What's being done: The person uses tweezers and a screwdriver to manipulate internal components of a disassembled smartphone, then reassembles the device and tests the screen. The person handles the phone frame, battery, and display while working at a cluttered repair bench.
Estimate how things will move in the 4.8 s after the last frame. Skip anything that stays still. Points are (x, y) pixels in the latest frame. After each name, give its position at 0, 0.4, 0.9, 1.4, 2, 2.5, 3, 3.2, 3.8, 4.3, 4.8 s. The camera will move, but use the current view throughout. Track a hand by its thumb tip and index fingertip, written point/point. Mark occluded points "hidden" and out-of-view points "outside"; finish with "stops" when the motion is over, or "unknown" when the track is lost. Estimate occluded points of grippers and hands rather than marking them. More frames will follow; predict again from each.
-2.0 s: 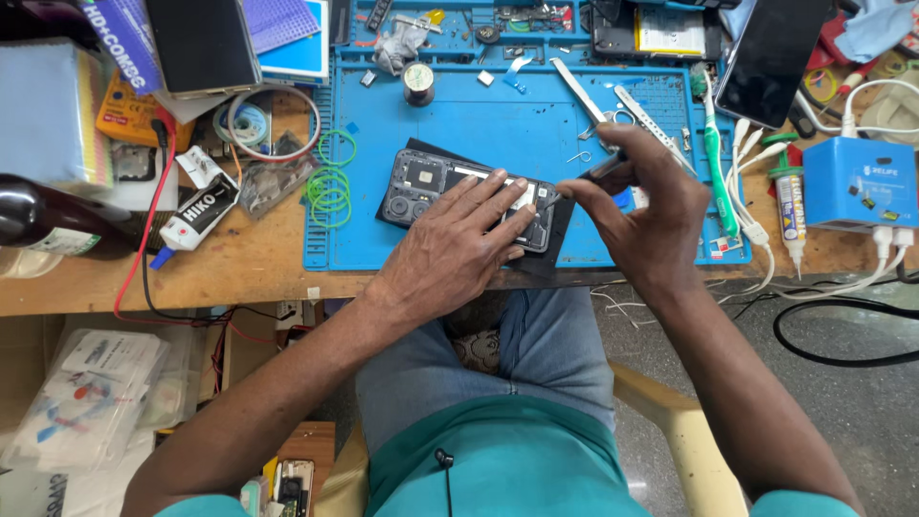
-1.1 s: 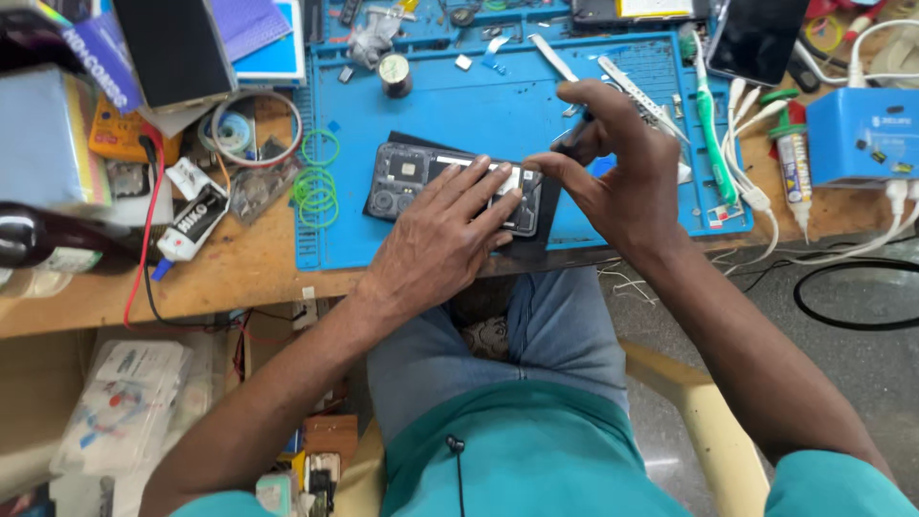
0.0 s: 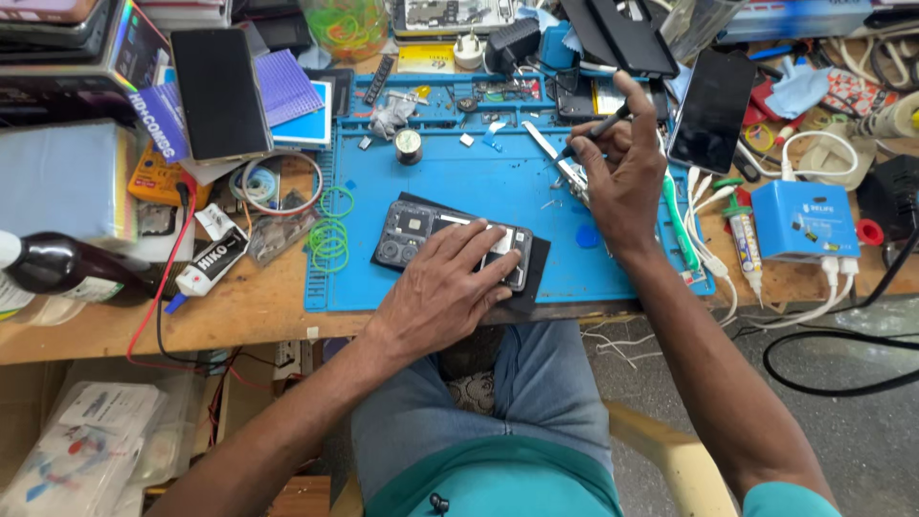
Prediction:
black and silver precision screwdriver: (592, 135) (551, 99) (585, 130) (580, 174) (573, 179) (540, 169) (523, 167) (528, 171) (530, 171) (514, 167) (566, 176)
opened smartphone with exposed internals: (452, 246) (450, 212) (447, 207) (453, 213) (449, 215) (447, 218) (441, 220) (443, 222) (452, 218) (442, 216) (457, 223)
left hand: (508, 295)/(516, 252) (494, 249)/(488, 215) (492, 244)/(489, 211) (500, 255)/(495, 221) (496, 257)/(492, 224) (499, 264)/(496, 210) (491, 268)/(488, 218) (493, 269)/(491, 220) (500, 262)/(499, 212) (482, 260)/(482, 209) (501, 267)/(505, 215)
right hand: (577, 139)/(621, 79) (540, 106)/(573, 43) (573, 138)/(626, 90) (567, 183)/(616, 141) (562, 188)/(606, 147) (531, 187)/(542, 133) (508, 186)/(519, 134) (514, 191)/(526, 138) (515, 189)/(523, 131) (502, 183)/(511, 126) (549, 185)/(578, 136)

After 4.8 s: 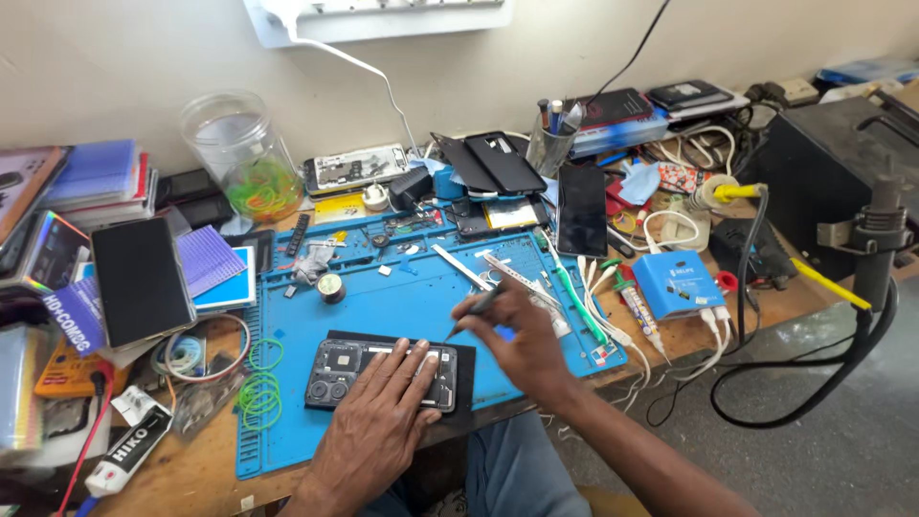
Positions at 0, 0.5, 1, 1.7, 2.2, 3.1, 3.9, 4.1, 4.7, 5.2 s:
black and silver precision screwdriver: (475, 310) (507, 196) (530, 116) (512, 211) (445, 179) (442, 173) (438, 191) (475, 266) (503, 336) (492, 344)
opened smartphone with exposed internals: (382, 375) (388, 325) (384, 276) (373, 293) (353, 276) (347, 278) (341, 287) (354, 305) (372, 350) (369, 353)
left hand: (435, 411)/(430, 355) (405, 348)/(393, 300) (363, 298)/(342, 243) (340, 334)/(341, 261) (319, 307)/(293, 256) (310, 309)/(286, 257) (310, 316)/(285, 265) (318, 332)/(293, 280) (334, 375)/(305, 320) (332, 379)/(304, 323)
right hand: (462, 320)/(476, 273) (529, 169)/(518, 161) (526, 124)/(523, 112) (557, 167)/(506, 206) (427, 192)/(447, 156) (433, 188)/(451, 142) (432, 209)/(450, 167) (464, 271)/(502, 230) (490, 348)/(532, 298) (477, 358)/(511, 307)

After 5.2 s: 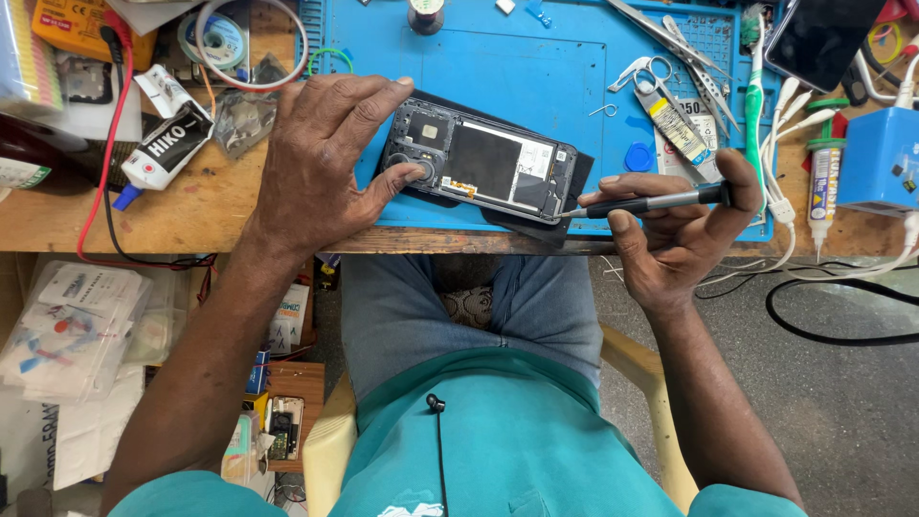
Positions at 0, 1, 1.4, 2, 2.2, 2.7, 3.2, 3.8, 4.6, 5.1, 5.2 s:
black and silver precision screwdriver: (649, 204) (651, 188) (650, 192) (653, 195) (651, 200) (654, 203) (651, 197) (651, 213) (656, 221) (656, 233) (653, 233)
left hand: (423, 177)/(405, 89) (474, 224)/(471, 141) (501, 246)/(520, 177) (508, 263)/(529, 208) (510, 268)/(526, 211) (507, 268)/(523, 212) (530, 293)/(544, 214) (539, 300)/(548, 227) (542, 298)/(554, 228) (539, 301)/(555, 236) (537, 303)/(553, 238)
right hand: (614, 213)/(713, 166) (625, 197)/(722, 146) (625, 200)/(720, 150) (629, 202)/(728, 155) (629, 208)/(728, 162) (629, 209)/(727, 168) (632, 204)/(724, 165) (627, 217)/(740, 182) (630, 223)/(749, 192) (628, 233)/(746, 205) (628, 232)/(746, 206)

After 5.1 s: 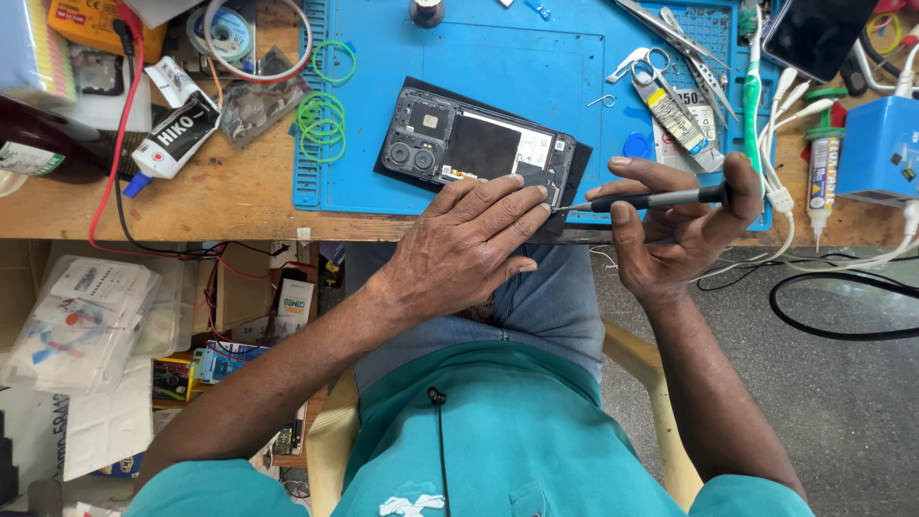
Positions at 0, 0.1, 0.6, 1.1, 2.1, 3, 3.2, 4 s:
black and silver precision screwdriver: (643, 201) (641, 201) (610, 208) (559, 195) (595, 164) (602, 153) (603, 147) outside
opened smartphone with exposed internals: (478, 151) (476, 151) (469, 155) (451, 159) (459, 147) (466, 138) stops
left hand: (531, 274)/(546, 208) (529, 275)/(544, 210) (519, 274)/(530, 211) (504, 281)/(515, 219) (507, 199)/(542, 150) (512, 190)/(547, 143) (511, 188)/(546, 138) (449, 171)/(448, 91)
right hand: (618, 205)/(729, 167) (618, 204)/(729, 169) (583, 210)/(658, 169) (540, 211)/(570, 148) (562, 178)/(597, 112) (558, 169)/(607, 101) (561, 169)/(606, 98) outside

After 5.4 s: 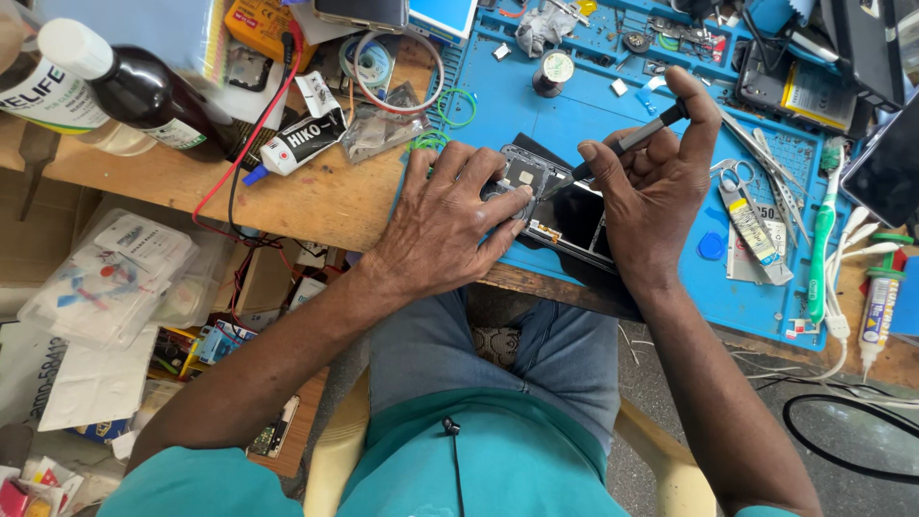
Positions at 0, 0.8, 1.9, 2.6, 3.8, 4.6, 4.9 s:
black and silver precision screwdriver: (625, 144) (618, 160) (645, 184) (612, 190) (540, 208) (545, 217) (546, 220)
opened smartphone with exposed internals: (557, 210) (555, 209) (577, 231) (567, 236) (544, 222) (535, 219) (540, 226)
left hand: (519, 226)/(520, 194) (502, 232)/(521, 198) (499, 261)/(537, 222) (489, 261)/(517, 219) (497, 244)/(526, 196) (494, 244)/(517, 197) (496, 253)/(525, 208)
right hand: (590, 147)/(669, 90) (591, 156)/(669, 103) (624, 177)/(705, 123) (583, 189)/(656, 131) (533, 235)/(553, 187) (522, 238)/(520, 194) (524, 234)/(557, 186)

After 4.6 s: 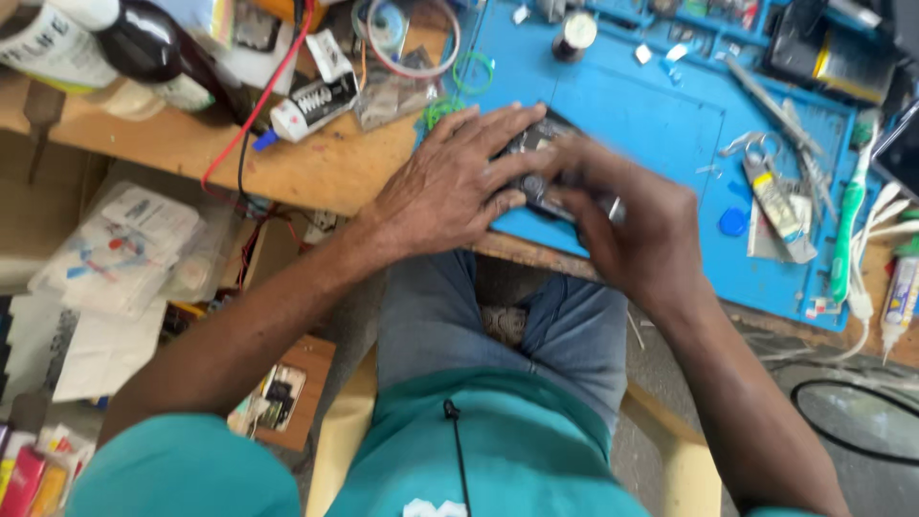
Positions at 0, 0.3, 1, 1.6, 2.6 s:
black and silver precision screwdriver: (578, 166) (580, 170) (851, 203) (873, 159) (697, 82)
opened smartphone with exposed internals: (563, 175) (568, 182) (607, 209) (635, 190) (620, 180)
left hand: (519, 202)/(545, 152) (521, 211)/(553, 163) (536, 229)/(566, 170) (573, 217)/(593, 156) (556, 207)/(574, 128)
right hand: (551, 192)/(553, 141) (554, 187)/(594, 130) (816, 220)/outside (837, 154)/outside (681, 69)/(764, 4)

